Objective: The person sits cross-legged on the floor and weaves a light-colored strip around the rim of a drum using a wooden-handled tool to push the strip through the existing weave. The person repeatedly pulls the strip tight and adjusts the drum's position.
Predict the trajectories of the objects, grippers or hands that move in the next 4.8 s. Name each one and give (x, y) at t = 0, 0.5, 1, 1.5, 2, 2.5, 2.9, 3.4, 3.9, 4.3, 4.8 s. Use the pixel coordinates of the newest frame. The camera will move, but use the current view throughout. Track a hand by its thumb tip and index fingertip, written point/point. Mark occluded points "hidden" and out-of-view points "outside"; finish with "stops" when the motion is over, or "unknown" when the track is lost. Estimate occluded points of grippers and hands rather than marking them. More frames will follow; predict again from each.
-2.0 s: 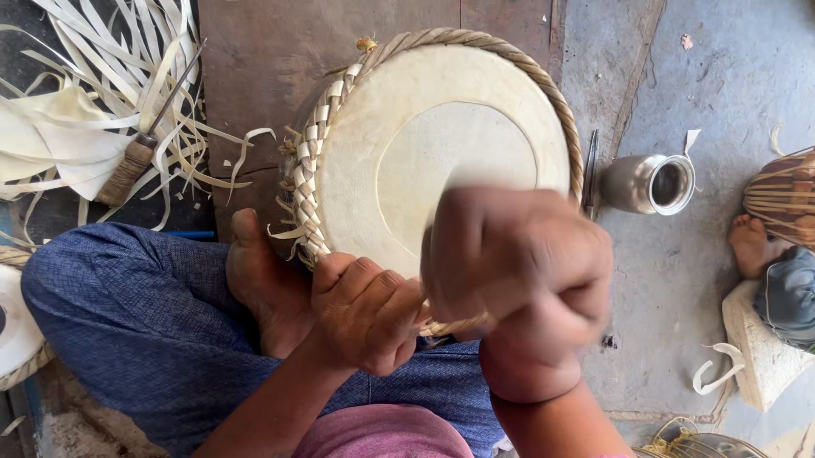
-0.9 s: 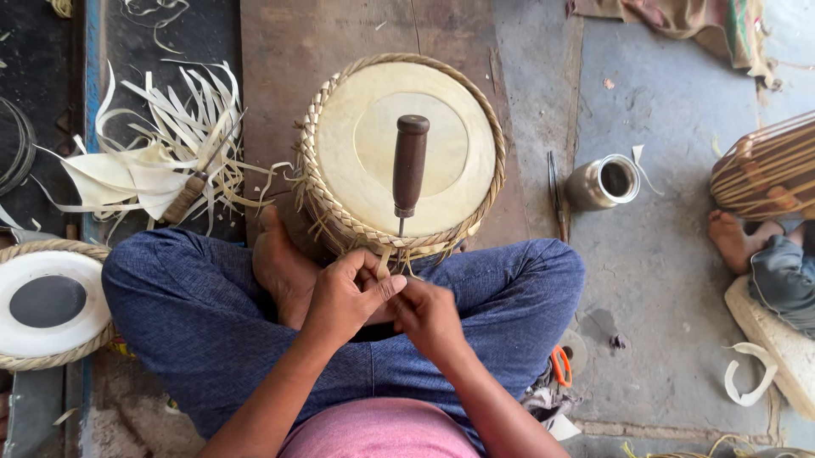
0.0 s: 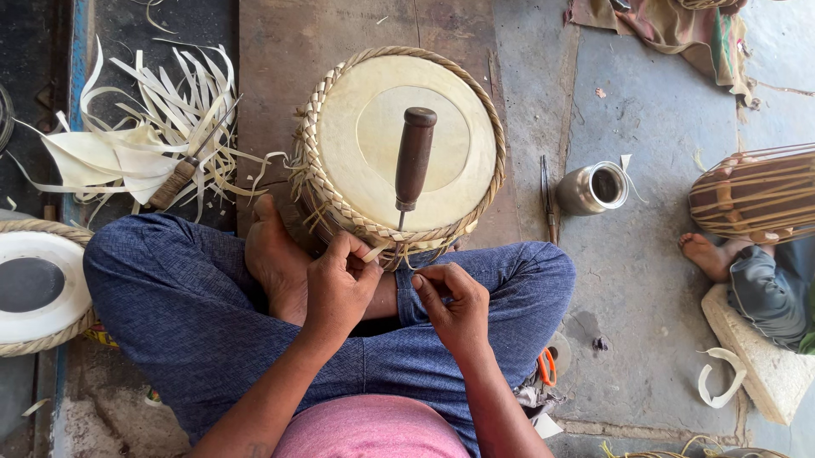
drum with cream skin and braided rim: (402, 150) (402, 150) (402, 150) (402, 150) (401, 158) (402, 149) (400, 156) (398, 149) (383, 144) (400, 152) (406, 160)
awl with dark wooden handle: (413, 163) (413, 163) (413, 163) (413, 163) (493, 105) (470, 182) (465, 204) (488, 153) (408, 172) (431, 174) (441, 162)
short pale hide strip: (376, 253) (378, 253) (380, 254) (401, 266) stops
left hand: (380, 257)/(367, 256) (383, 256)/(369, 255) (386, 258)/(373, 257) (379, 247)/(367, 241) (389, 231)/(384, 231) (422, 236)/(404, 226) (417, 225)/(398, 219) (415, 210)/(400, 208) (402, 200)/(391, 203) (403, 198)/(393, 199) (249, 146)/(245, 146)
right hand: (416, 278)/(422, 275) (405, 271)/(408, 258) (403, 271)/(404, 255) (415, 253)/(428, 246) (543, 42)/(506, 6) (486, 124)/(469, 102) (495, 140)/(481, 129) (538, 101)/(502, 104) (405, 91)/(388, 91) (437, 133)/(469, 86) (445, 194)/(455, 177)

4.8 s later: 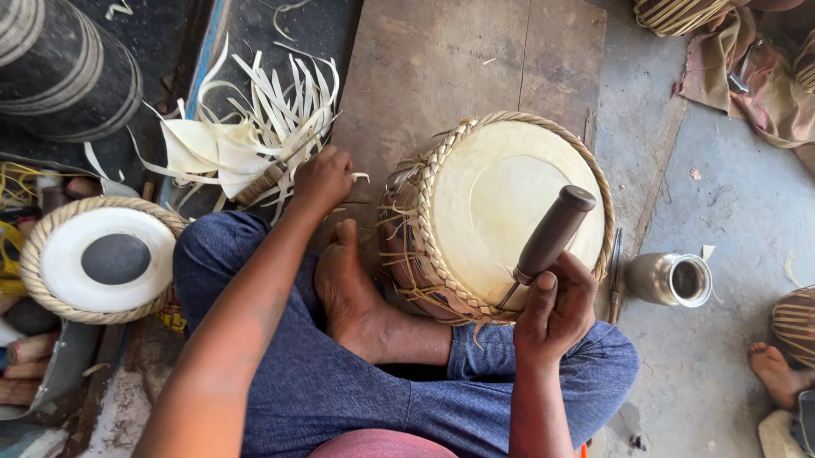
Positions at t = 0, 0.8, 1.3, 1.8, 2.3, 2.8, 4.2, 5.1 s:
awl with dark wooden handle: (550, 239) (548, 241) (540, 235) (540, 235) (540, 235) (540, 235) (505, 431) (483, 410)
curved pale hide strip: (359, 176) (351, 142) (467, 353) (487, 370) (489, 331) (484, 316) (495, 345) (471, 328)
left hand: (342, 163)/(339, 163) (337, 169)/(337, 166) (473, 368)/(468, 343) (477, 383)/(479, 379) (465, 322)/(459, 318) (475, 321)/(468, 316) (473, 333)/(499, 326) (462, 327)/(457, 334)
right hand: (549, 274)/(558, 256) (553, 283)/(560, 267) (494, 359)/(495, 358) (490, 378)/(489, 388) (515, 319)/(512, 317) (504, 313)/(502, 313) (517, 450)/(493, 405) (503, 294)/(511, 302)

